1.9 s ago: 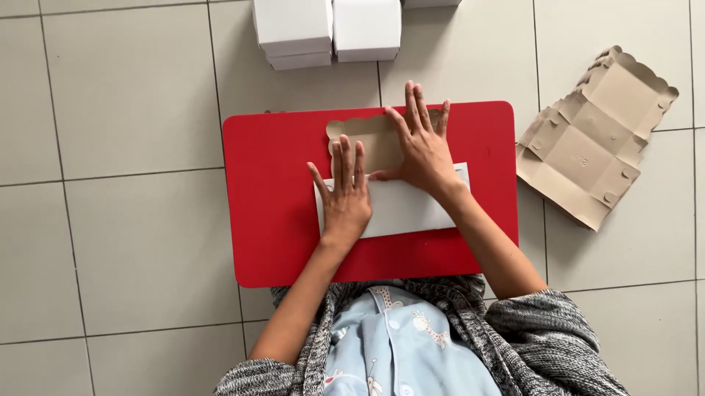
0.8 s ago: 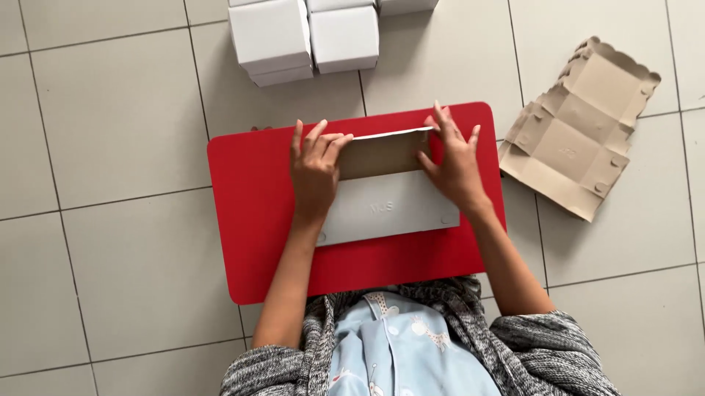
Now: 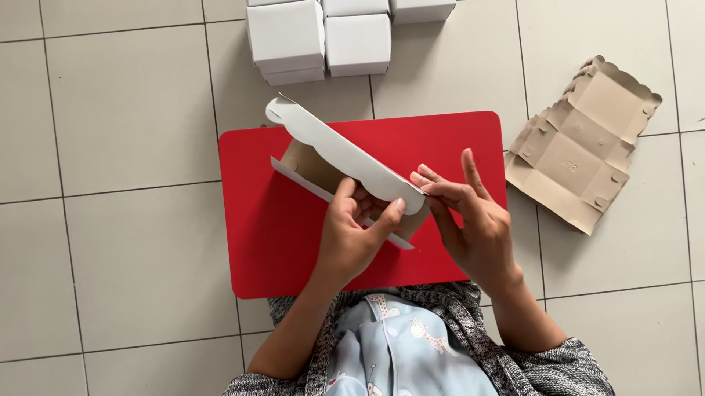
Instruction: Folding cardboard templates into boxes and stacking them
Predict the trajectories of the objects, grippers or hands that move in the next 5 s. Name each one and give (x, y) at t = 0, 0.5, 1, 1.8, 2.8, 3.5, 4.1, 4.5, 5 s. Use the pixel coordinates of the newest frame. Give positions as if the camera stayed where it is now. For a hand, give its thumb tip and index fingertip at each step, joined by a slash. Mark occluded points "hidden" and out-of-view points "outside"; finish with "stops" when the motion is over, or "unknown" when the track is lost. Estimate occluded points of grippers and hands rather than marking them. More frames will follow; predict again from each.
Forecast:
white cardboard box with brown interior: (350, 176) (343, 178) (342, 183) (339, 186) (356, 199) (347, 203) (364, 163) (367, 160) (368, 159)
left hand: (404, 209)/(384, 185) (388, 208)/(378, 207) (388, 206)/(390, 203) (383, 215)/(387, 220) (383, 244)/(376, 210) (390, 263)/(396, 220) (361, 238)/(360, 197) (402, 226)/(394, 190) (381, 209)/(388, 187)
right hand: (428, 194)/(424, 189) (421, 191)/(425, 194) (405, 205)/(409, 213) (406, 213)/(423, 201) (398, 220)/(401, 215) (401, 239)/(388, 183) (350, 270)/(344, 258) (465, 141)/(496, 121) (471, 117)/(467, 97)

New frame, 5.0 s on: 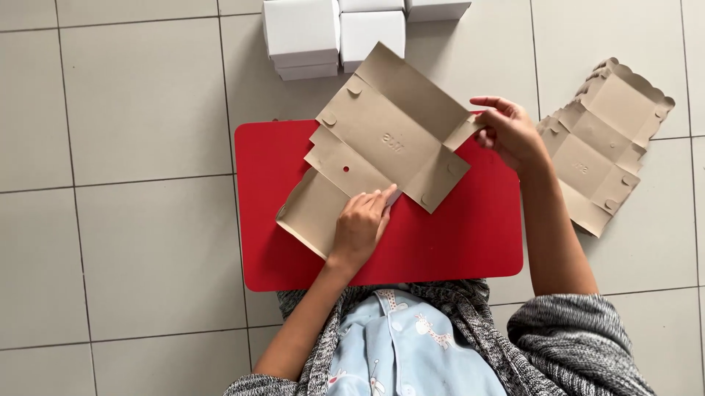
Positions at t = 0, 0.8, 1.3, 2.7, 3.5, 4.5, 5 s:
white cardboard box with brown interior: (374, 160) (337, 175) (350, 168) (356, 167) (359, 167) (331, 175) (337, 170)
left hand: (386, 210)/(394, 188) (386, 225)/(381, 228) (382, 216)/(388, 223) (383, 214)/(390, 217) (392, 240)/(407, 211) (386, 206)/(387, 195) (384, 209)/(388, 200)
right hand: (480, 120)/(477, 100) (421, 222)/(432, 209) (394, 228)/(401, 225) (402, 223)/(405, 223) (394, 216)/(411, 209) (400, 204)/(403, 203) (397, 209)/(402, 209)

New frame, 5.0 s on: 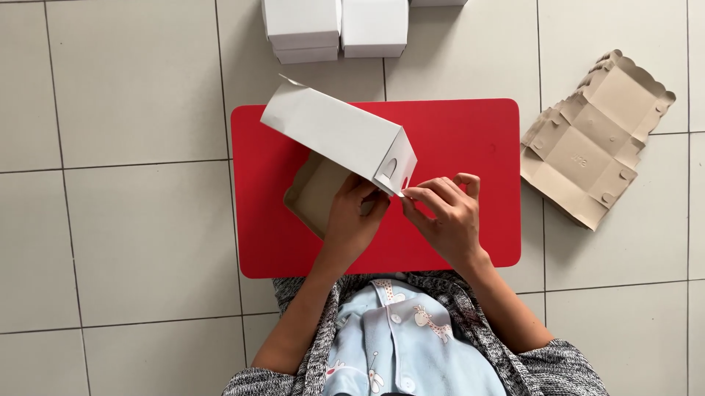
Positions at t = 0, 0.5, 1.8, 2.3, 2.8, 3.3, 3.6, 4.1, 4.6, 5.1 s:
white cardboard box with brown interior: (339, 154) (342, 154) (396, 180) (381, 188) (381, 193) (379, 194) (380, 189) (382, 188) (386, 192) (386, 174)
left hand: (386, 196)/(390, 187) (396, 211)/(388, 198) (378, 161)/(386, 163) (389, 182)/(390, 171) (395, 189)/(394, 186) (394, 190)/(395, 184) (408, 203)/(405, 192) (422, 217)/(415, 196) (410, 211)/(401, 203) (409, 195)/(399, 176)
right hand: (399, 196)/(404, 197) (393, 203)/(409, 193) (454, 176)/(448, 154) (391, 231)/(408, 168) (410, 186)/(410, 177) (409, 187)/(406, 178) (402, 183)/(397, 168) (401, 186)/(397, 160) (415, 205)/(425, 182) (434, 191)/(438, 194)

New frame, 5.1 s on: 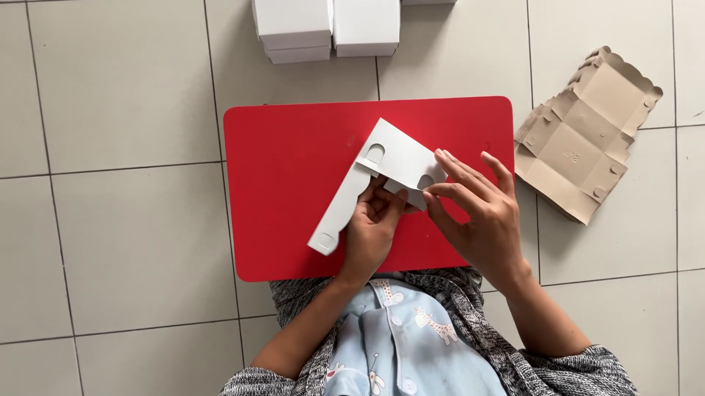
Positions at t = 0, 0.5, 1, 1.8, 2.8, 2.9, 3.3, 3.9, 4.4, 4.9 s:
white cardboard box with brown interior: (377, 176) (374, 175) (379, 159) (407, 212) (391, 192) (390, 177) (385, 181) (419, 100) (442, 12) (415, 46)
left hand: (401, 197)/(390, 177) (395, 195)/(387, 173) (368, 269)/(374, 219) (399, 229)/(370, 161) (409, 221)/(365, 142) (409, 221)/(385, 144) (391, 230)/(411, 189) (383, 144)/(371, 114) (407, 53)/(397, 14) (396, 85)/(390, 52)
right hand: (425, 193)/(430, 195) (416, 198)/(416, 196) (440, 188)/(445, 152) (414, 265)/(414, 177) (410, 262)/(437, 181) (427, 216)/(450, 154) (423, 180)/(424, 170) (451, 119)/(459, 105) (476, 32)/(479, 19) (448, 56)/(447, 47)

